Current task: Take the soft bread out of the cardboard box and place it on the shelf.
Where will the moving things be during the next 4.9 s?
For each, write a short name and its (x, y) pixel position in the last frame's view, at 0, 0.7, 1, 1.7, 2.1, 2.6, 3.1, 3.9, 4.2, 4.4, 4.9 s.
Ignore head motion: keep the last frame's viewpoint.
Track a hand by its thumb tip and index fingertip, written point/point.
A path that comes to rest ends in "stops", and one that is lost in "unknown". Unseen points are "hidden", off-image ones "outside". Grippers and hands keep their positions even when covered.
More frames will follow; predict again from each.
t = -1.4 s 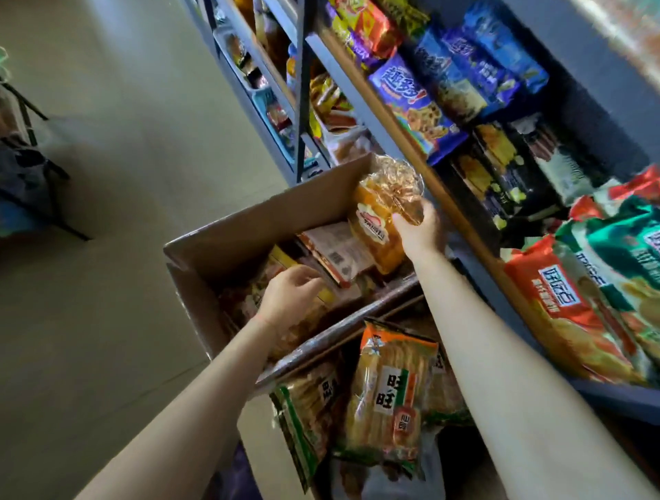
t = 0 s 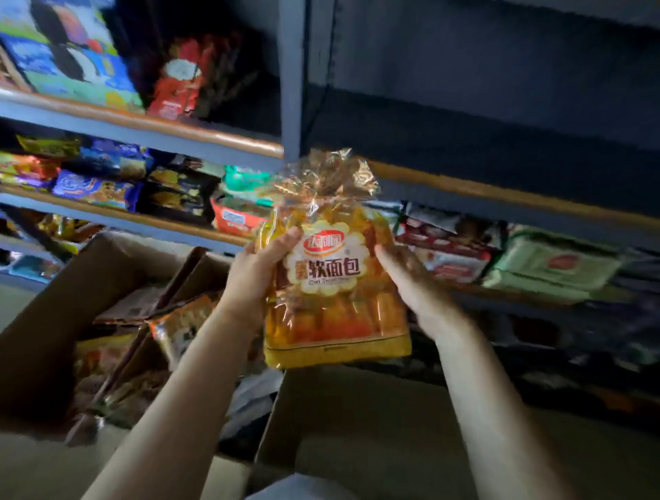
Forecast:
yellow bag of soft bread: (330, 273) outside outside outside outside outside outside outside outside outside hidden
left hand: (297, 234)/(303, 245) outside outside outside outside outside outside outside outside outside (635, 345)/outside
right hand: (372, 241)/(369, 244) outside outside outside outside outside outside outside outside outside outside

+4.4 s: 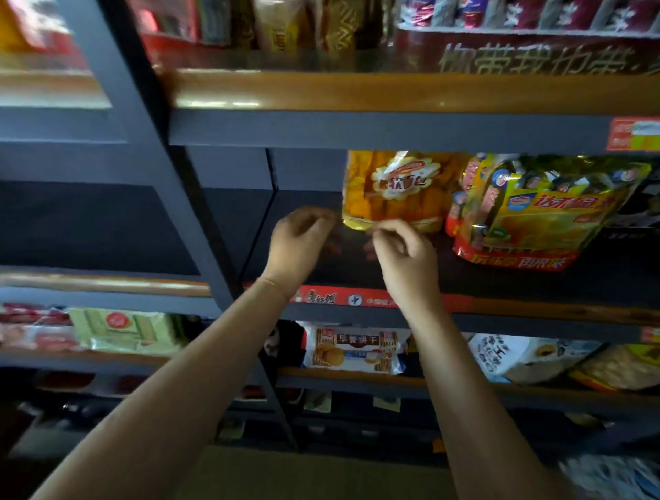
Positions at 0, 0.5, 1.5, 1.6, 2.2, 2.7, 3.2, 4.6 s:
left hand: (329, 220)/(337, 222) outside outside outside outside outside outside outside
right hand: (376, 235)/(368, 236) outside outside outside outside outside outside outside

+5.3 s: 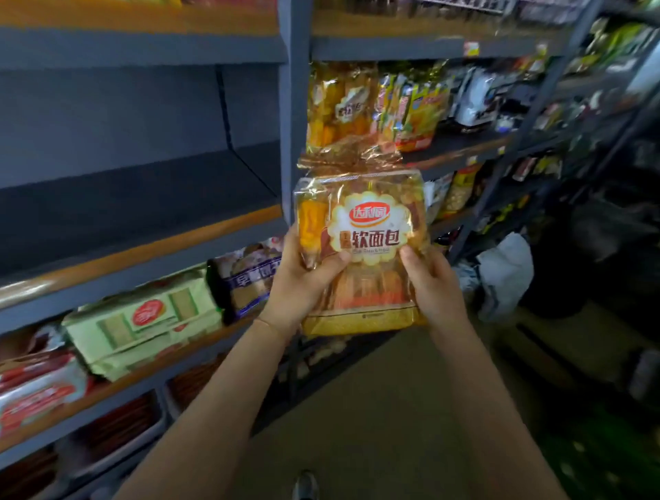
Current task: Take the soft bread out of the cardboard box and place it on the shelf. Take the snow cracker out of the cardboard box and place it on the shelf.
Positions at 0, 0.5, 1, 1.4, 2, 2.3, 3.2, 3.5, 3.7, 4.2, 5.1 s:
yellow bag of soft bread: (361, 245) (392, 161) (383, 121) (363, 124) (366, 120) (365, 122) (362, 117) stops
left hand: (349, 254)/(324, 222) (386, 160)/(350, 159) (378, 116)/(354, 111) (358, 124)/(335, 114) (364, 104)/(336, 102) (374, 100)/(326, 100) (351, 141)/(361, 153) (259, 248)/(276, 263) (74, 451)/(104, 464) outside unknown
right hand: (402, 244)/(402, 239) (436, 162)/(440, 169) (411, 124)/(410, 120) (390, 126)/(385, 119) (383, 138)/(393, 101) (381, 143)/(392, 102) (394, 141)/(392, 142) (307, 212)/(307, 216) (152, 385)/(158, 394) outside unknown

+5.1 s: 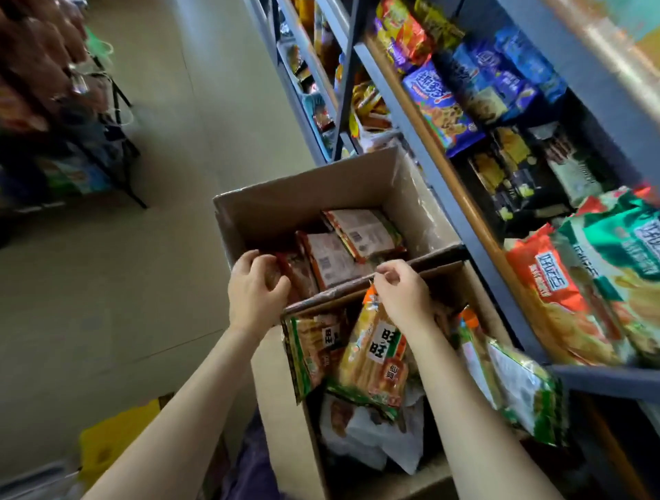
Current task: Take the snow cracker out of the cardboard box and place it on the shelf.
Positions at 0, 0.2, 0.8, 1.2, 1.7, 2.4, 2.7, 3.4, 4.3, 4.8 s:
red bag of snow crackers: (363, 233) (363, 233) (362, 231) (334, 204) (378, 218) outside hidden hidden hidden hidden
left hand: (283, 276)/(276, 261) (275, 250)/(252, 222) (282, 247)/(270, 228) (284, 237)/(261, 205) (349, 192)/(344, 197) unknown
right hand: (381, 275)/(378, 271) (344, 234)/(354, 230) (348, 235)/(346, 245) (357, 190)/(349, 196) (476, 220)/(438, 238) unknown

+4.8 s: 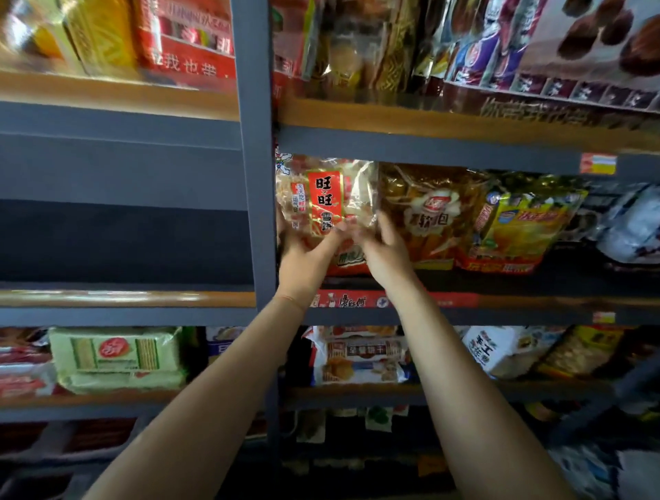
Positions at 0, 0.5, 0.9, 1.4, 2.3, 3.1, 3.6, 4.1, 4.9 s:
red bag of snow crackers: (327, 211) (301, 190) (293, 184) (310, 180) (311, 181) (323, 192) (333, 186) stops
left hand: (344, 224)/(302, 206) (333, 192)/(264, 193) (328, 182)/(266, 180) (339, 180)/(283, 178) (322, 201)/(291, 183) (342, 195)/(345, 194) (175, 361)/(183, 368) outside outside
right hand: (352, 222)/(361, 205) (336, 210)/(338, 201) (336, 201)/(338, 185) (337, 198)/(355, 180) (339, 194)/(366, 187) (373, 205)/(365, 198) (205, 344)/(202, 352) outside outside

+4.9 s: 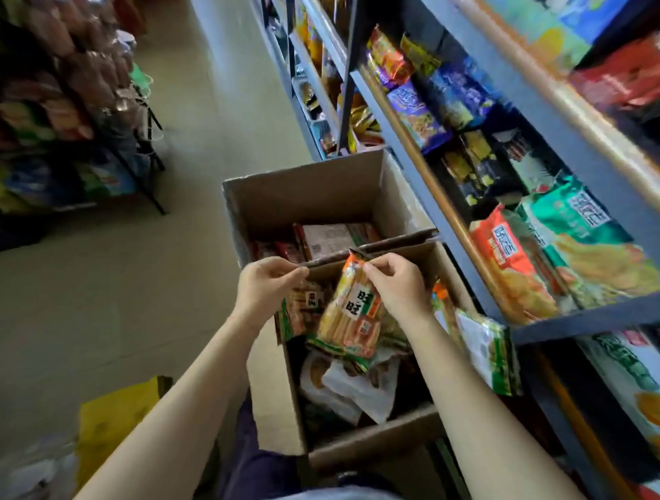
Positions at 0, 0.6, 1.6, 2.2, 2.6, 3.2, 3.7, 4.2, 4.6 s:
red bag of snow crackers: (335, 240) (322, 232) (389, 219) hidden hidden hidden hidden hidden hidden
left hand: (307, 269)/(303, 273) (274, 237)/(267, 227) (381, 219)/(390, 209) unknown
right hand: (366, 266)/(366, 272) (319, 245)/(323, 259) (433, 276)/(427, 272) unknown

